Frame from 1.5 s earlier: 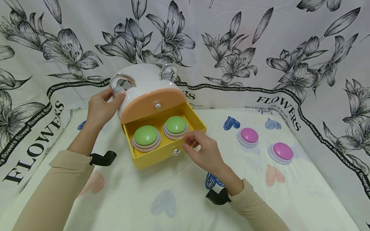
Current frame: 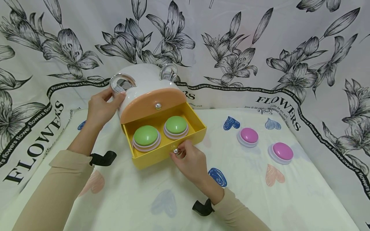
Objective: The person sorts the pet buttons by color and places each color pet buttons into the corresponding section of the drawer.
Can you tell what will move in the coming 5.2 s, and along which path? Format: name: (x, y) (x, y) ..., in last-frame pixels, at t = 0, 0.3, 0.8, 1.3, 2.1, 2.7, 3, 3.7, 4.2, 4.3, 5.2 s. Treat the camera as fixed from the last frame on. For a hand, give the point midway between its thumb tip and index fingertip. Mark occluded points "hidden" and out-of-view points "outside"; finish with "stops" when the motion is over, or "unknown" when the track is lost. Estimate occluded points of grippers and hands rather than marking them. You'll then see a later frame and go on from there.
yellow drawer: (168, 149) (168, 149) (167, 145) (163, 140) (158, 132) (156, 126) (155, 124) stops
right hand: (171, 152) (171, 151) (170, 146) (166, 140) (160, 131) (157, 126) (156, 124) (155, 122) (155, 121) (155, 122) (158, 126)

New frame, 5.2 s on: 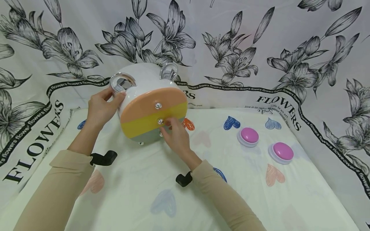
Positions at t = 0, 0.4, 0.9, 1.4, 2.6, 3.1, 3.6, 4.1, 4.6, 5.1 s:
gray-green drawer: (153, 135) (153, 135) (154, 135) (154, 135) (156, 136) (159, 136) (161, 138) (163, 140) (164, 142) (166, 144)
right hand: (158, 126) (159, 132) (158, 135) (157, 135) (159, 137) (161, 140) (164, 145) (167, 149) (169, 154) (171, 159)

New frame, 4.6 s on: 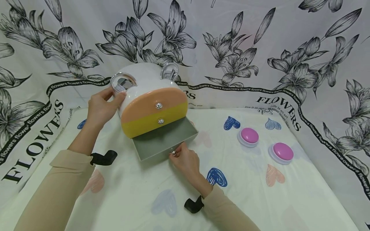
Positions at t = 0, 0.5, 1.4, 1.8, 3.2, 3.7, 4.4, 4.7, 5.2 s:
gray-green drawer: (165, 142) (166, 144) (167, 148) stops
right hand: (170, 154) (172, 159) (175, 164) (174, 165) (223, 136) (244, 128) (250, 133) unknown

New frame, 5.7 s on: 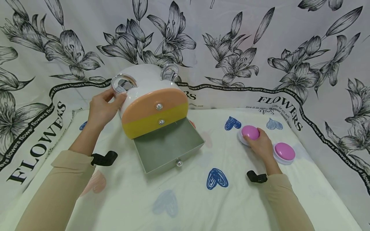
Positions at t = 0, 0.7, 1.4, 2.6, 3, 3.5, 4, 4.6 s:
pink pet button: (249, 134) (236, 128) (214, 127) (175, 137) (167, 139) (164, 138) stops
right hand: (249, 132) (234, 126) (211, 126) (171, 136) (164, 139) (160, 138) stops

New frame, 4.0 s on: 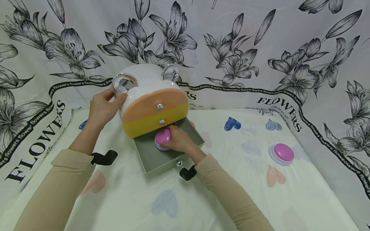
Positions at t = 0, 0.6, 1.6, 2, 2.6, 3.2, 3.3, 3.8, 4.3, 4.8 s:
right hand: (160, 137) (160, 138) (165, 134) (180, 134) (215, 132) (253, 134) (260, 135) (284, 143) (285, 149) (284, 152)

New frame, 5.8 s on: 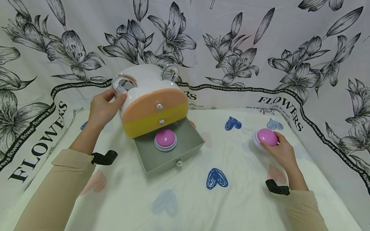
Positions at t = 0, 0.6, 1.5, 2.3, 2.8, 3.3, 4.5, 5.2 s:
pink pet button: (266, 139) (241, 132) (205, 127) (184, 137) (182, 139) (179, 142) (176, 146) (177, 146)
right hand: (267, 137) (239, 130) (202, 125) (180, 136) (178, 139) (175, 143) (173, 144) (174, 140)

